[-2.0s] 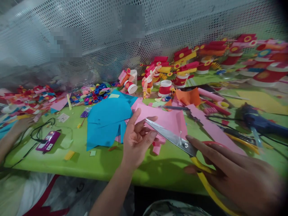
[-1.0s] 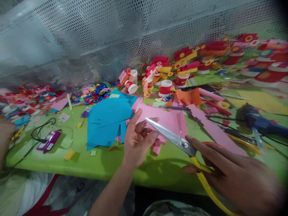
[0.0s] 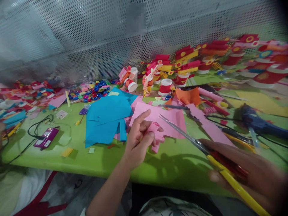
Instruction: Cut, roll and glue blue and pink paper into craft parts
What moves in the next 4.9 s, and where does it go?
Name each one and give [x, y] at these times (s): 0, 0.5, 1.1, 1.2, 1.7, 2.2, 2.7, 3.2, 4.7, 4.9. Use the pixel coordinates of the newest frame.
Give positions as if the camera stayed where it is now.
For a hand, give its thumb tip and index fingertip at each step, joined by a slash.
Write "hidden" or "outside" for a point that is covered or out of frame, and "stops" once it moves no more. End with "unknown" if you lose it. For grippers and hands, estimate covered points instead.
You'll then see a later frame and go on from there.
scissors with red and yellow handles: [211, 155] [206, 160] [203, 159] [203, 159] [206, 157] [203, 148] [203, 153] [279, 145] [210, 137] [214, 137]
left hand: [154, 130]/[149, 110] [156, 133]/[151, 112] [158, 135]/[150, 110] [158, 135]/[150, 110] [157, 133]/[147, 109] [152, 125]/[147, 113] [156, 129]/[153, 118] [159, 132]/[154, 118] [150, 126]/[148, 116] [148, 125]/[147, 115]
right hand: [209, 164]/[198, 141] [203, 169]/[192, 147] [196, 172]/[189, 145] [197, 170]/[190, 144] [200, 165]/[192, 143] [206, 160]/[206, 144] [218, 164]/[210, 147] outside [216, 142]/[215, 138] [187, 155]/[184, 149]

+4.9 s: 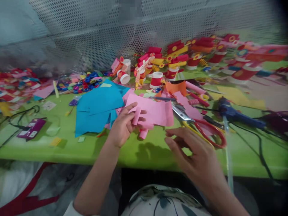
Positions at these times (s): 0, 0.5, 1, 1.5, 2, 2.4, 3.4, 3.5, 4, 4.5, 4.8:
long pink paper tube: [148, 126] [148, 125] [158, 118] [153, 117] [168, 106] [161, 111] [153, 118] [154, 118] [156, 120] [161, 120] [161, 120]
small pink paper tube: [136, 116] [132, 114] [133, 116] [133, 117] [134, 118] [139, 124] [143, 115] stops
small pink paper tube: [144, 133] [144, 133] [144, 133] [144, 133] [144, 133] [144, 130] [146, 122] [147, 121] [145, 126] stops
pink paper sheet: [151, 110] [151, 110] [151, 110] [151, 110] [153, 101] [157, 103] stops
left hand: [137, 113]/[137, 104] [136, 120]/[136, 106] [155, 116]/[154, 110] [148, 120]/[146, 113] [150, 124]/[141, 122] [148, 129]/[141, 130] [156, 125]/[151, 117] [157, 125]/[152, 116] [156, 120]/[150, 115] [157, 118]/[152, 117] [156, 119]/[151, 118]
right hand: [170, 138]/[167, 133] [150, 128]/[149, 122] [167, 122]/[165, 118] [162, 123]/[163, 116] [169, 117]/[174, 112] [160, 122]/[162, 116] [153, 128]/[154, 116] [154, 127]/[154, 117] [157, 126]/[154, 124] [163, 120]/[160, 119] [167, 120]/[163, 120]

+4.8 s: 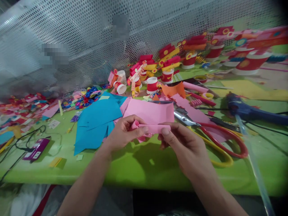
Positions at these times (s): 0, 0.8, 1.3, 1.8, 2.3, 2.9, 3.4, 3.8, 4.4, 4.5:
scissors with red and yellow handles: [201, 128] [201, 128] [201, 128] [201, 128] [201, 128] [201, 128] [203, 130] [208, 130] [206, 138] [199, 144]
long pink paper tube: [155, 129] [168, 117] [165, 116] [151, 125] [149, 129] [141, 131] [140, 131] [139, 124] [141, 123] [142, 124]
small pink paper tube: [135, 125] [146, 135] [142, 138] [138, 141] stops
left hand: [151, 129]/[146, 128] [150, 127]/[149, 136] [147, 150]/[145, 147] [150, 124]/[151, 113] [149, 122]/[154, 116] [148, 123]/[153, 120] [146, 122]/[154, 123] [145, 120]/[148, 123] [146, 122]/[151, 125] [147, 123]/[153, 127]
right hand: [162, 128]/[159, 129] [172, 121]/[173, 121] [168, 122]/[170, 125] [155, 132]/[156, 130] [148, 139]/[149, 136] [155, 144]/[154, 137] [203, 138]/[204, 136] [207, 141]/[213, 142] [198, 167]/[198, 128] [190, 174]/[191, 133]

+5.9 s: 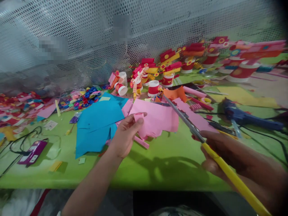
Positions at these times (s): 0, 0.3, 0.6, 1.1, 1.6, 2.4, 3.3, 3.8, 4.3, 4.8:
scissors with red and yellow handles: [202, 154] [203, 151] [205, 149] [195, 152] [194, 151] [191, 153] [193, 153] [198, 140] [202, 140] [186, 135]
long pink paper tube: [140, 124] [150, 123] [151, 121] [146, 124] [150, 127] [149, 127] [151, 128] [144, 128] [135, 123] [134, 119]
left hand: [145, 118]/[145, 116] [148, 121]/[137, 123] [149, 123]/[147, 115] [148, 123]/[142, 122] [154, 128]/[150, 122] [154, 126]/[149, 122] [153, 127]/[149, 122] [149, 123]/[147, 120] [139, 117]/[137, 113] [138, 116]/[134, 111]

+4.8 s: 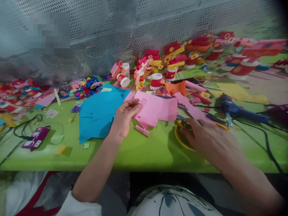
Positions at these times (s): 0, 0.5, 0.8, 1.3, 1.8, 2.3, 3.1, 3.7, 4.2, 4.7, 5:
scissors with red and yellow handles: [185, 125] [195, 122] stops
long pink paper tube: [139, 108] [170, 146] [159, 140] [155, 132] [169, 123] [174, 119] [170, 118] [166, 118] [166, 116] [168, 116] [165, 117]
blue paper tube: [117, 122] [117, 122] [117, 122] [117, 125] [131, 121] [162, 127] [157, 121] [155, 135] [156, 122] [155, 123] [157, 124]
left hand: [144, 105]/[139, 100] [180, 150]/[173, 131] [156, 140]/[152, 134] [108, 126]/[121, 120] [129, 124]/[134, 118] [168, 134]/[165, 125] [158, 118]/[151, 109] [160, 128]/[164, 112] [155, 120]/[164, 118] [162, 126]/[158, 120] [161, 125]/[154, 120]

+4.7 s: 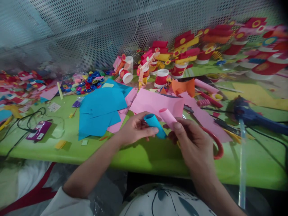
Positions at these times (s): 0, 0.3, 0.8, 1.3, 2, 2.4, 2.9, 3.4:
long pink paper tube: [169, 119] [166, 121] [162, 123] [161, 122] [160, 122] [164, 120] stops
blue paper tube: [155, 126] [157, 128] [160, 134] [155, 130] [155, 132] [156, 127] [157, 127] [158, 126]
left hand: [161, 131]/[158, 123] [160, 130]/[154, 123] [164, 132]/[154, 123] [162, 126]/[152, 121] [162, 125]/[155, 118] [160, 122]/[155, 111] [164, 131]/[159, 113] [161, 127]/[157, 111]
right hand: [173, 122]/[171, 121] [174, 121]/[169, 121] [170, 122]/[165, 124] [163, 129]/[162, 120] [164, 128]/[161, 121] [169, 125]/[168, 118] stops

